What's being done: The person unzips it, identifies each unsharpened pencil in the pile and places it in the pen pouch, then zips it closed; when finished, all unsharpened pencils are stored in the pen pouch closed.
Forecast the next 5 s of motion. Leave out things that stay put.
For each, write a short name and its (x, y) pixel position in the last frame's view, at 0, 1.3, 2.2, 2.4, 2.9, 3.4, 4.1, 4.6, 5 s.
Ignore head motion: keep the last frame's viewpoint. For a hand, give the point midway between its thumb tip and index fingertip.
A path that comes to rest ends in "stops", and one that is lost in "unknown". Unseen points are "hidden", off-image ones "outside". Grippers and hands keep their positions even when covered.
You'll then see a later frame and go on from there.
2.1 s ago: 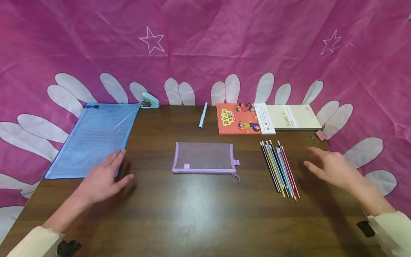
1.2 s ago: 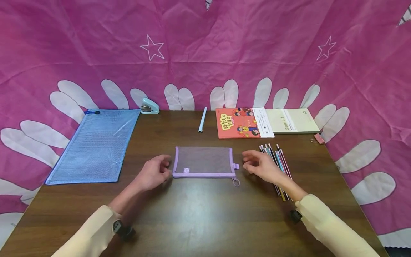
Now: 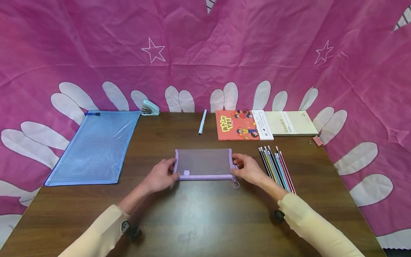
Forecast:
purple mesh pen pouch: (204, 164) (202, 163) (198, 162) (199, 162) (199, 162) (199, 162) (198, 164) (197, 166) (196, 168)
left hand: (175, 167) (224, 184) (222, 179) (223, 179) (222, 180) stops

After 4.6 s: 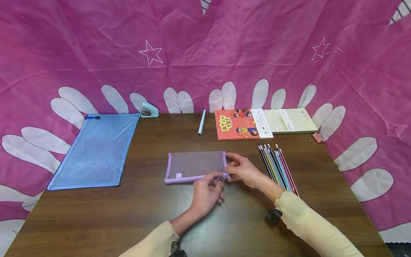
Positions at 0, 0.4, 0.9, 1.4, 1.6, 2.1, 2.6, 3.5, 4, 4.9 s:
purple mesh pen pouch: (197, 166) (196, 168) (198, 167) (199, 167) (199, 167) (201, 165) (203, 165) (209, 163) stops
left hand: (221, 180) (220, 179) (217, 178) (218, 177) (216, 178) (211, 177) (208, 176) (194, 175) (186, 174) (177, 174)
right hand: (224, 162) (223, 163) (225, 163) (225, 162) (225, 163) (226, 161) (229, 160) (235, 158) stops

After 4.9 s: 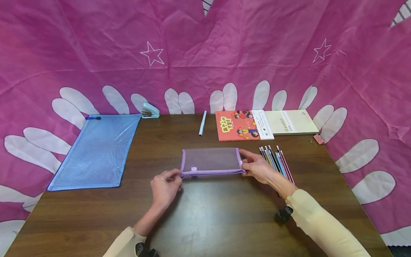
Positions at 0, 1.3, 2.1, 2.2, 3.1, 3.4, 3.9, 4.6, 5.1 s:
purple mesh pen pouch: (212, 162) (213, 164) (211, 167) (210, 166) (208, 166) (208, 166) (207, 167) (204, 167) (203, 167)
left hand: (177, 175) (172, 181) (192, 179) (198, 180) (205, 180) (206, 179) (204, 179) (202, 175) (202, 175)
right hand: (238, 158) (239, 157) (236, 159) (236, 158) (231, 154) (232, 154) (250, 155) (269, 169) (268, 170)

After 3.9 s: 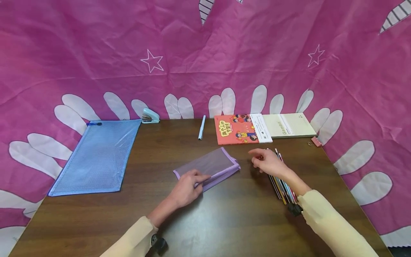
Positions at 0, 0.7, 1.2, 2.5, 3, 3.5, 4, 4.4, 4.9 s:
black unsharpened pencil: (268, 175) (268, 175) (268, 175) (266, 174) (264, 174) (262, 174) (259, 174) (257, 174) (249, 176)
right hand: (249, 157) (267, 171) (266, 172) (262, 171) (261, 169) (260, 171) (257, 167) (255, 169) (247, 171)

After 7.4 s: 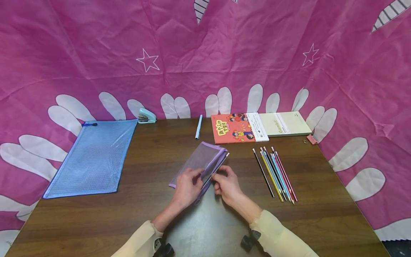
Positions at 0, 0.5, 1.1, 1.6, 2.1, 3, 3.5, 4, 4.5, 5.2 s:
black unsharpened pencil: (211, 175) (208, 174) (204, 168) (204, 168) hidden hidden hidden hidden hidden hidden
black-and-white unsharpened pencil: (263, 173) (263, 173) (263, 173) (263, 173) (264, 172) (261, 173) (258, 174) (252, 176) (250, 175) (240, 170)
right hand: (212, 173) (210, 171) (213, 171) (247, 167) (260, 163) (257, 166) (253, 167) (249, 169) (246, 170) (240, 166)

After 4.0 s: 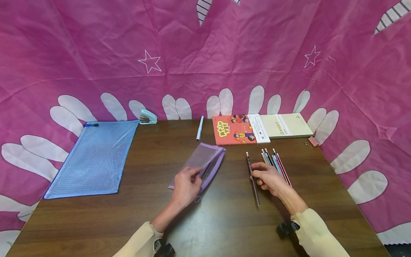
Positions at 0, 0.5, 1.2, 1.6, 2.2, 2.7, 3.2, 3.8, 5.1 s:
black-and-white unsharpened pencil: (253, 178) (252, 177) (241, 171) (234, 166) (218, 167) (213, 170) (210, 170) stops
right hand: (250, 171) (247, 171) (242, 167) (236, 161) (219, 165) (214, 167) (213, 166) (229, 168) (270, 166)

